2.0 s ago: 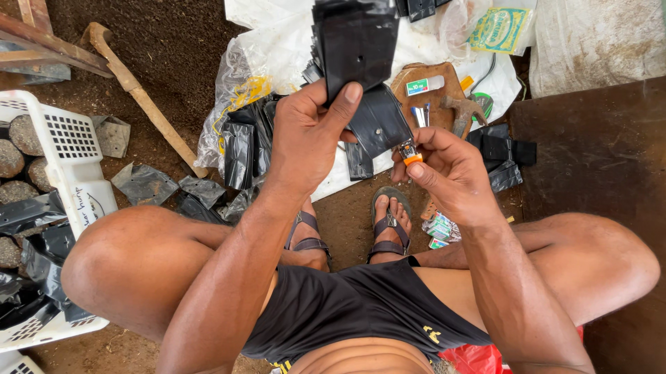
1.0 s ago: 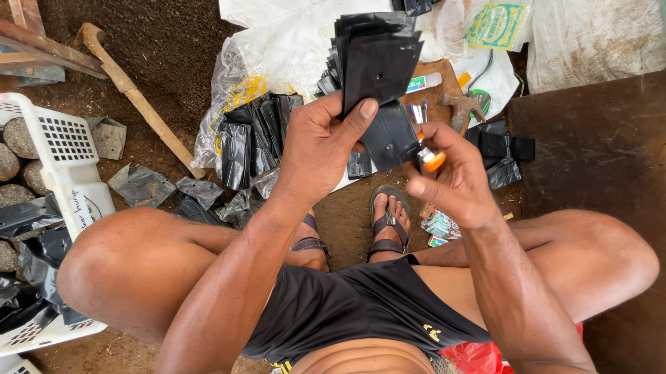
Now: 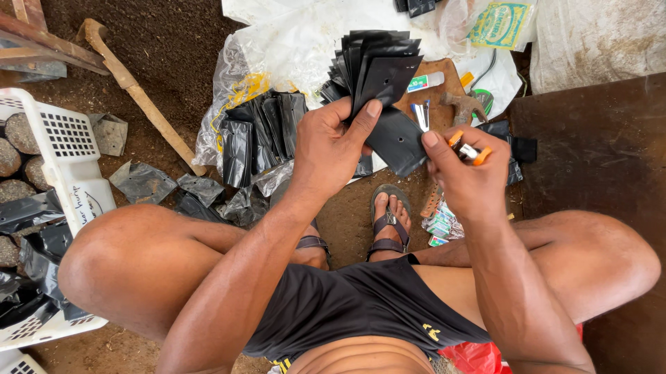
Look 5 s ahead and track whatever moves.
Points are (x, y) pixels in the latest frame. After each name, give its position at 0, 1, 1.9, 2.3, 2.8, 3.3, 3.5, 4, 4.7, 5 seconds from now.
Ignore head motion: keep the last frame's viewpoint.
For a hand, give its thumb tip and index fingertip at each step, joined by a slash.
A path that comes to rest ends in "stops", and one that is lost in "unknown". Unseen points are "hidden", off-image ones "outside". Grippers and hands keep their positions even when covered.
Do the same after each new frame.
small orange stapler: (469, 152) (410, 158) (472, 164) (458, 153) (437, 150) (411, 155) (412, 155) (413, 154) (462, 156) (453, 155)
thick stack of black plastic seedling bags: (377, 91) (371, 76) (388, 92) (374, 85) (365, 78) (370, 75) (379, 80) (382, 83) (382, 87) (375, 89)
left hand: (377, 105)/(378, 116) (364, 95)/(372, 104) (392, 135)/(390, 117) (366, 101)/(379, 117) (360, 94)/(371, 101) (362, 96)/(371, 101) (373, 102)/(376, 108) (375, 106)/(378, 113) (376, 112)/(387, 119) (368, 104)/(379, 117)
right hand: (425, 137)/(430, 153) (407, 171)/(400, 142) (425, 160)/(428, 139) (417, 143)/(423, 144) (414, 159)/(411, 140) (407, 170)/(407, 138) (407, 171)/(406, 140) (409, 169)/(410, 141) (416, 156)/(429, 132) (415, 144)/(420, 145)

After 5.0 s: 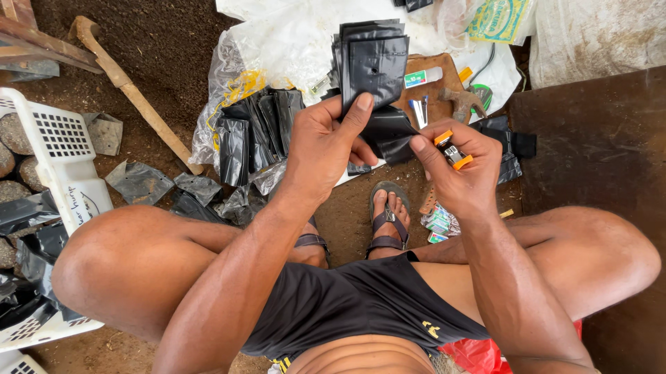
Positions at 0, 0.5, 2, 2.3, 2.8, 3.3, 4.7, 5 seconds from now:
small orange stapler: (453, 152) (448, 149) (447, 159) (467, 153) (458, 147) (420, 137) (454, 157) (454, 148)
thick stack of black plastic seedling bags: (374, 85) (368, 80) (369, 74) (382, 80) (370, 85) (359, 63) (383, 78) (376, 79)
left hand: (366, 101)/(377, 114) (363, 91)/(370, 105) (360, 94)/(372, 99) (377, 113)/(387, 112) (368, 102)/(374, 113) (353, 88)/(364, 88) (377, 121)/(379, 108) (370, 104)/(379, 113)
right hand: (414, 141)/(419, 142) (413, 146)/(412, 140) (407, 166)/(411, 153) (421, 154)/(429, 124) (422, 132)/(423, 141) (418, 153)/(406, 114) (409, 151)/(412, 145) (410, 149)/(427, 131)

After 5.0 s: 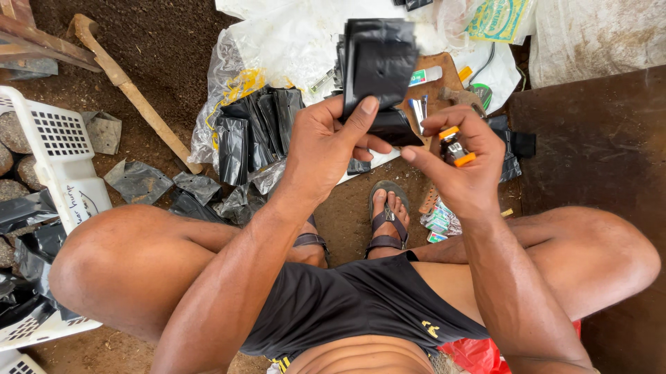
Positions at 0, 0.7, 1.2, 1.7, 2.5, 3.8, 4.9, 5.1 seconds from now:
small orange stapler: (456, 148) (452, 146) (411, 154) (411, 152) (477, 161) (418, 144) (418, 148) (421, 150)
thick stack of black plastic seedling bags: (378, 78) (371, 76) (364, 64) (374, 67) (384, 75) (359, 60) (384, 71) (387, 74)
left hand: (371, 103)/(380, 113) (367, 92)/(374, 99) (358, 84)/(364, 92) (367, 95)/(370, 100) (388, 126)/(388, 116) (347, 82)/(362, 85) (367, 102)/(378, 99) (370, 105)/(381, 104)
right hand: (411, 148)/(428, 131) (418, 144)/(417, 138) (411, 166)/(402, 135) (413, 165)/(409, 134) (433, 156)/(437, 135) (420, 157)/(400, 124) (418, 163)/(414, 132) (420, 167)/(417, 141)

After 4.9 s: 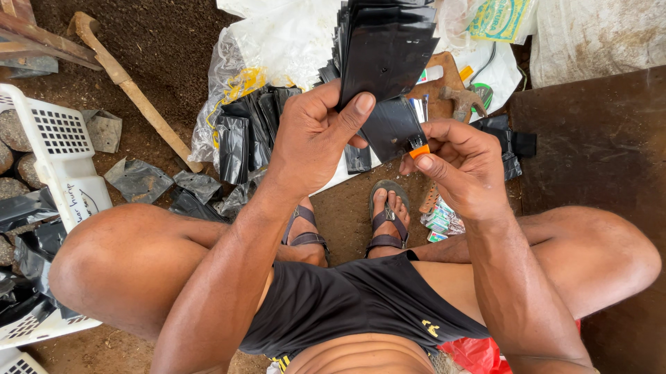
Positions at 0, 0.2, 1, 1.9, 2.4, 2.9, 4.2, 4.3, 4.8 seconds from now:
small orange stapler: (418, 148) (421, 150) (464, 143) (400, 157) (405, 159) (410, 155) (413, 108) (422, 98) (363, 115)
thick stack of black plastic seedling bags: (385, 71) (386, 74) (382, 83) (352, 60) (372, 69) (376, 73) (376, 93) (387, 99) (351, 116)
left hand: (368, 102)/(379, 99) (371, 104)/(381, 104) (369, 100)/(376, 113) (339, 75)/(352, 86) (355, 90)/(368, 92) (362, 96)/(374, 94) (366, 68)/(358, 21) (383, 56)/(363, 12) outside
right hand: (418, 162)/(414, 132) (420, 166)/(418, 141) (424, 137)/(424, 140) (404, 170)/(395, 141) (408, 171)/(399, 139) (416, 170)/(404, 147) (372, 104)/(380, 107) (383, 98)/(388, 102) (341, 116)/(347, 115)

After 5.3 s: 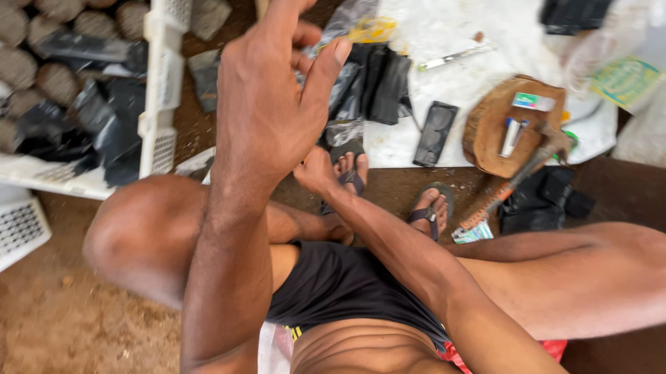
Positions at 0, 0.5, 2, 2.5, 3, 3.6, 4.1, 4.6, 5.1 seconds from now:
small orange stapler: (371, 126) (395, 109) (412, 140) (416, 152) (414, 156) (391, 154) (397, 157) (473, 123) (434, 152)
thick stack of black plastic seedling bags: (254, 191) (188, 229) stops
thin stack of black plastic seedling bags: (435, 133) (435, 133) (374, 94) (378, 108) (377, 126) (369, 128) (373, 138) (376, 163) (376, 138)
left hand: (342, 48)/(311, 2) (330, 88)/(309, 58) (353, 120)/(359, 104) (361, 129)/(366, 121) (363, 129)/(371, 128) (375, 145)/(372, 143) (375, 156)/(369, 158) (363, 169)/(357, 171) (372, 161)/(372, 152)
right hand: (291, 155)/(295, 150) (377, 112)/(395, 111) (379, 154)/(384, 114) (384, 144)/(391, 126) (387, 146)/(387, 127) (386, 149)/(389, 131) (388, 159)/(391, 141) (440, 123)/(446, 119) (390, 156)/(404, 143)

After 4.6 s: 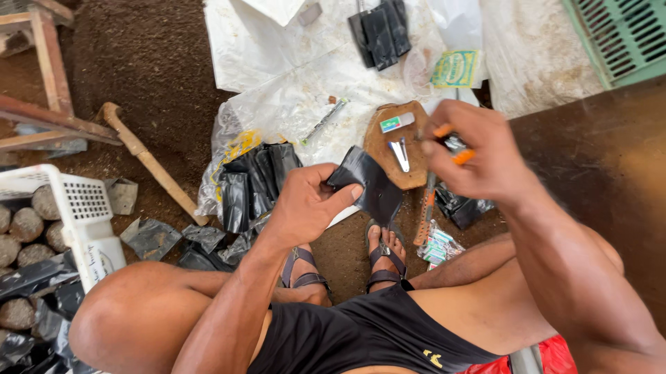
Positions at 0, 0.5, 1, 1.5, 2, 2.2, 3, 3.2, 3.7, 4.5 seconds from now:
small orange stapler: (454, 144) (420, 173) (406, 184) (394, 182) (432, 165) (412, 184) (410, 176) (417, 167) (413, 175) (423, 157)
thin stack of black plastic seedling bags: (367, 185) (364, 163) (372, 155) (375, 156) (370, 149) (365, 148) (365, 146) (370, 147) (373, 143) (375, 144)
left hand: (358, 190)/(352, 192) (365, 182)/(365, 174) (364, 178)/(359, 175) (365, 183)/(362, 179) (347, 166)/(354, 159) (352, 167)/(354, 164) (362, 174)/(357, 165) (363, 177)/(357, 170) (357, 175)/(353, 135) (359, 186)/(353, 137)
right hand: (424, 145)/(429, 142) (380, 178)/(392, 166) (380, 171)/(382, 159) (375, 173)/(385, 164) (406, 165)/(402, 161) (367, 201)/(379, 155) (369, 172)/(374, 163) (379, 160)/(386, 154) (383, 166)/(377, 148) (399, 159)/(387, 133)

